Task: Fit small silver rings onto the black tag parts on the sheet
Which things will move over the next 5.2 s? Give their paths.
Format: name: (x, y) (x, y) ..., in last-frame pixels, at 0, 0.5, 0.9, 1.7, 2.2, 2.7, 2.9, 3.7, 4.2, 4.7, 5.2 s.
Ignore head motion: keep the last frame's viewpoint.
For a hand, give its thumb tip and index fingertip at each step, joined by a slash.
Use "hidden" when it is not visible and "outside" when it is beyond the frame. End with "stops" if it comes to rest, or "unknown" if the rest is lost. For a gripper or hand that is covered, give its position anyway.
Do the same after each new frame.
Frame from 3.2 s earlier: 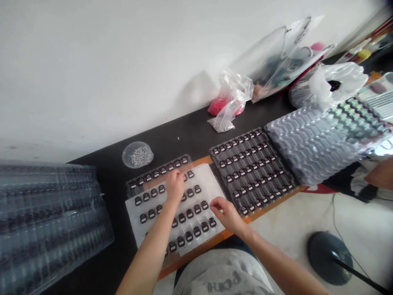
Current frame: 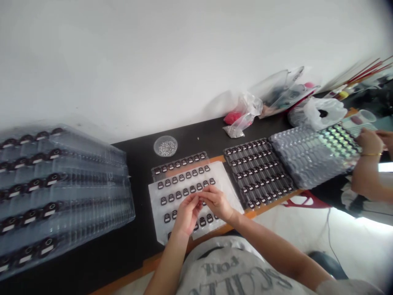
small silver ring: (198, 195) (200, 195) (201, 199) (203, 206) (202, 205) (202, 204) (201, 205) (201, 205) (201, 205) (203, 202) (201, 189)
left hand: (199, 196)/(200, 195) (197, 197)/(200, 197) (199, 201)/(201, 199) (203, 208)/(204, 209) (202, 207)/(203, 208) (201, 208)/(202, 209) (201, 208)/(201, 209) (202, 208)/(202, 209) (202, 208)/(202, 208) (202, 204)/(203, 204) (201, 188)/(201, 189)
right hand: (203, 197)/(195, 195) (205, 192)/(201, 191) (203, 202)/(200, 199) (207, 208)/(204, 209) (207, 207)/(203, 208) (205, 208)/(202, 209) (205, 208)/(201, 209) (206, 207)/(203, 209) (206, 206)/(203, 208) (207, 203)/(204, 205) (208, 190)/(206, 189)

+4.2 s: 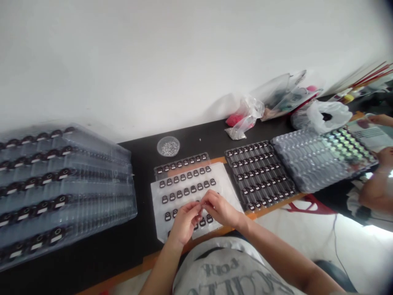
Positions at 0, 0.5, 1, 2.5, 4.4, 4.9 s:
small silver ring: (201, 203) (203, 201) (201, 189) hidden hidden hidden
left hand: (201, 206)/(202, 207) (202, 202)/(202, 203) (201, 188)/(202, 189) (196, 171)/(198, 172) unknown
right hand: (205, 205)/(202, 207) (206, 202)/(203, 204) (208, 190)/(206, 189) (220, 191)/(219, 193) (212, 203)/(211, 206) (214, 204)/(211, 200)

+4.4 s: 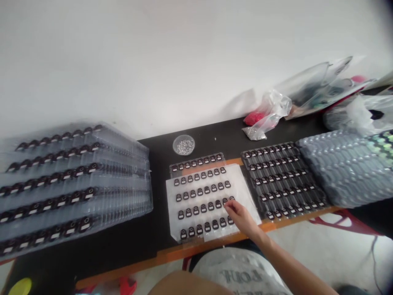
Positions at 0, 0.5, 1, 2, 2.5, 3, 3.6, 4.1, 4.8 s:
small silver ring: hidden hidden hidden (229, 198) (226, 200) (226, 200) (224, 205) (222, 202) (222, 207)
right hand: (227, 207)/(226, 210) (229, 208)/(226, 204) (231, 194)/(229, 195) (233, 197)/(233, 198) (227, 197)/(230, 203) (225, 198)/(228, 202) (226, 205)/(228, 209) (225, 207)/(223, 206) (227, 210)/(225, 212)

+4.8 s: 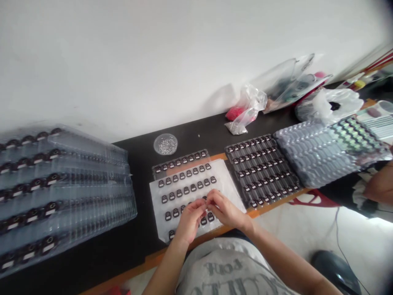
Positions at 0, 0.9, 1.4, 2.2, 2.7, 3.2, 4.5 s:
small silver ring: (206, 203) (206, 201) (190, 184) hidden hidden hidden hidden
left hand: (207, 206)/(207, 206) (207, 205)/(207, 208) (190, 183)/(191, 183) (189, 172)/(190, 174) (189, 171)/(190, 174) (187, 172)/(189, 172) (169, 147)/(170, 148)
right hand: (211, 205)/(209, 208) (211, 204)/(209, 206) (215, 199)/(214, 199) (223, 198)/(221, 198) (223, 198)/(222, 198) (222, 198)/(221, 198) (222, 201)/(220, 201)

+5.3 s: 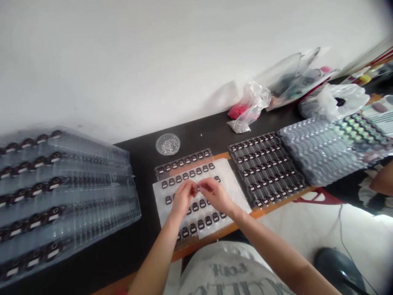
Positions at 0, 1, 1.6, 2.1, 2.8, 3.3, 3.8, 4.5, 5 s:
small silver ring: (197, 184) (204, 202) (207, 201) (208, 200) (208, 200) (208, 199) (203, 198) hidden hidden
left hand: (191, 181)/(194, 188) (205, 202)/(205, 213) (207, 200)/(207, 206) (209, 201)/(209, 205) (210, 202)/(209, 204) (208, 200)/(208, 202) (203, 197)/(202, 199) (185, 175)/(187, 176) (186, 175)/(187, 176)
right hand: (203, 189)/(199, 187) (209, 206)/(207, 207) (210, 204)/(209, 203) (213, 203)/(211, 205) (213, 202)/(211, 204) (212, 201)/(210, 203) (210, 200)/(208, 201) (218, 200)/(216, 202) (219, 200)/(218, 202)

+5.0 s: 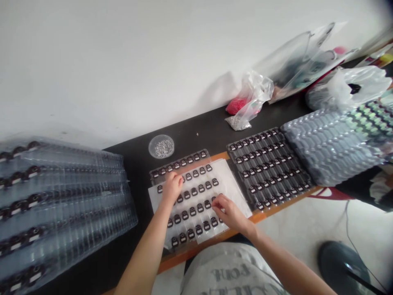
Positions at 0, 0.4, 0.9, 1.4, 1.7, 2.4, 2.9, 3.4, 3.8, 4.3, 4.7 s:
small silver ring: hidden hidden hidden hidden hidden hidden (166, 167) (181, 199) (185, 207) (190, 213) (192, 210)
left hand: (181, 179)/(183, 179) (181, 179)/(183, 179) (169, 161)/(171, 159) (166, 151)/(167, 152) (165, 149)/(166, 152) (162, 149)/(165, 149) (164, 167)/(166, 166) (177, 197)/(180, 199) (184, 210)/(188, 215) (188, 215)/(192, 221) (191, 210)/(194, 217)
right hand: (216, 207)/(214, 209) (217, 208)/(215, 209) (218, 208)/(216, 210) (223, 206)/(221, 208) (221, 208)/(219, 209) (220, 213)/(217, 215) (216, 215)/(214, 218) (193, 204)/(188, 202) (190, 210)/(185, 209) (193, 217)/(190, 217) (194, 214)/(193, 213)

